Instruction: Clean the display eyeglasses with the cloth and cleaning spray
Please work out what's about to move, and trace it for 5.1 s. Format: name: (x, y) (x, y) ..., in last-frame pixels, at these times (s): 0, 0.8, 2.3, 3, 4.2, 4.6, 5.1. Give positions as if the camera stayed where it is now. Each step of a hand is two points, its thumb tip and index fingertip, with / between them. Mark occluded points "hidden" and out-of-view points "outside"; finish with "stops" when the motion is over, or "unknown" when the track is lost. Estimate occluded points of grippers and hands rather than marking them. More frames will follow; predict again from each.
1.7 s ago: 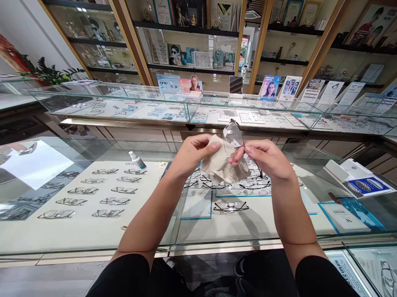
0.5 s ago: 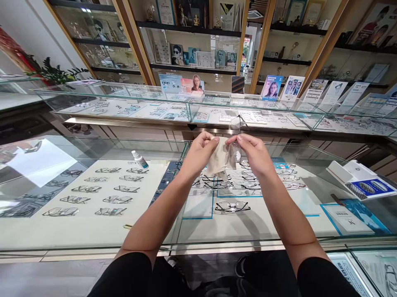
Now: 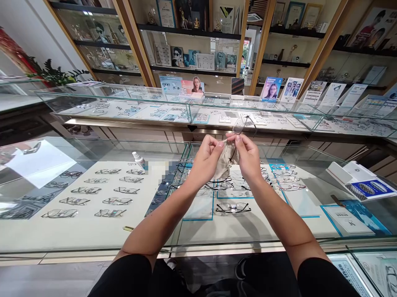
beige cleaning cloth: (222, 161) (225, 161) (224, 161) (225, 165) (226, 155) (229, 153) (224, 155)
left hand: (226, 141)/(219, 149) (230, 145)/(223, 146) (240, 158)/(234, 151) (235, 151)/(226, 161) (238, 158)/(230, 161) (239, 154)/(235, 151) (232, 145)/(230, 148)
right hand: (236, 135)/(228, 142) (240, 135)/(231, 143) (239, 139)/(229, 148) (239, 137)/(230, 146) (237, 138)/(226, 147) (237, 137)/(229, 141) (233, 143)/(232, 149)

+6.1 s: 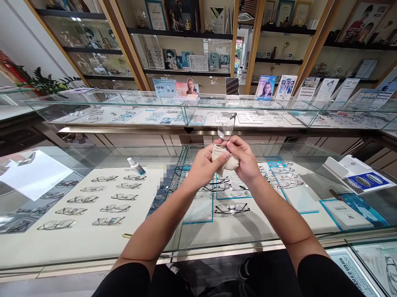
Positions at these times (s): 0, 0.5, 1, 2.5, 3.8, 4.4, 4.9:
thin dark-framed eyeglasses: (226, 139) (227, 140) (225, 140) (232, 140) (216, 153) (215, 148) (218, 154)
beige cleaning cloth: (224, 157) (226, 157) (223, 162) (211, 153) (207, 154) (210, 152) (211, 154)
left hand: (232, 154)/(229, 152) (228, 154)/(230, 157) (229, 152)/(228, 154) (205, 134)/(212, 150) (203, 133)/(216, 136) (217, 147)/(217, 143) (222, 153)/(216, 146)
right hand: (227, 143)/(227, 147) (230, 141)/(229, 146) (225, 147)/(224, 151) (233, 139)/(232, 145) (213, 155)/(216, 160) (218, 151)/(218, 156) (215, 156)/(215, 161)

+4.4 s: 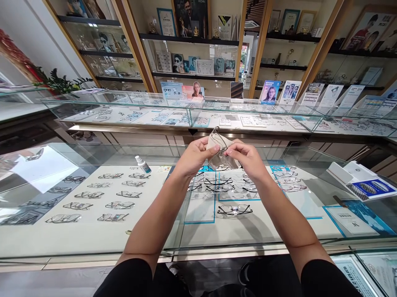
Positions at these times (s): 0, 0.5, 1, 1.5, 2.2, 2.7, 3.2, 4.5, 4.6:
left hand: (224, 147)/(224, 144) (228, 153)/(222, 146) (218, 137)/(216, 151) (228, 155)/(221, 146) (227, 156)/(222, 144) (216, 137)/(219, 148) (227, 153)/(222, 143) stops
right hand: (225, 151)/(224, 156) (223, 156)/(222, 161) (221, 157)/(221, 164) (225, 156)/(225, 162) (225, 154)/(226, 160) stops

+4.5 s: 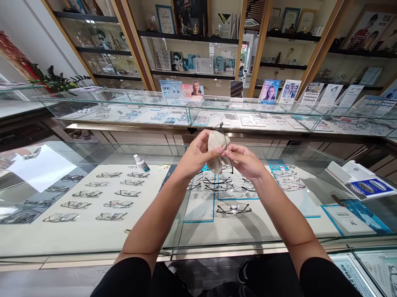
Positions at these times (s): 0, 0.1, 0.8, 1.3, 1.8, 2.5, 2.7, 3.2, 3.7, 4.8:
thin dark-framed eyeglasses: (225, 149) (224, 151) (221, 152) (229, 143) (230, 149) (229, 139) (225, 136) (229, 134) (228, 133) (225, 131)
beige cleaning cloth: (216, 151) (217, 152) (215, 155) (192, 149) (210, 149) (200, 147) (197, 146) stops
left hand: (226, 151)/(218, 141) (226, 151)/(219, 142) (215, 134)/(217, 141) (204, 131)/(204, 134) (233, 158)/(226, 131) (226, 146)/(210, 124) (222, 141)/(202, 121) (222, 141)/(206, 126) (223, 144)/(207, 125) (217, 139)/(196, 125)
right hand: (225, 152)/(225, 155) (224, 153)/(225, 157) (219, 155)/(220, 160) (233, 145)/(235, 150) (236, 148)/(239, 155) (236, 150)/(244, 132) (235, 148)/(243, 131) (241, 143)/(247, 128) (240, 142)/(248, 126) (240, 140)/(248, 122)

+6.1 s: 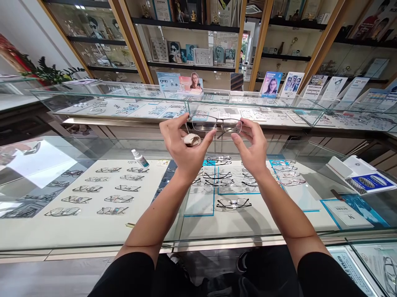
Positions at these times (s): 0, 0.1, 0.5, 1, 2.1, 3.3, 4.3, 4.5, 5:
right hand: (232, 135)/(238, 121) (232, 135)/(238, 121) (238, 133)/(244, 116) (235, 134)/(242, 118) (234, 133)/(240, 119) (237, 134)/(244, 119) stops

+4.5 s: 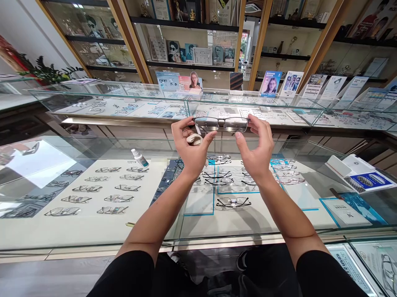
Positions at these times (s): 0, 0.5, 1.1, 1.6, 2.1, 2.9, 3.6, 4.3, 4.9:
thin dark-framed eyeglasses: (221, 125) (220, 124) (219, 125) (220, 124) (224, 127) (228, 133) (231, 135) (225, 131) (223, 162)
beige cleaning cloth: (194, 139) (195, 138) (194, 143) (195, 144) (199, 143) (210, 147) (210, 147) (212, 161) (219, 154)
left hand: (217, 133)/(192, 119) (216, 132)/(193, 114) (215, 135)/(187, 115) (217, 137)/(188, 117) (220, 137)/(194, 117) (230, 144)/(214, 123) (230, 145)/(215, 120) (233, 140)/(229, 142) (219, 160)/(219, 160)
right hand: (238, 134)/(245, 116) (236, 136)/(244, 116) (252, 131)/(248, 117) (254, 128)/(248, 124) (255, 128)/(254, 122) (238, 135)/(236, 138) (237, 134)/(236, 138) (230, 145)/(223, 136) (252, 153)/(261, 161)

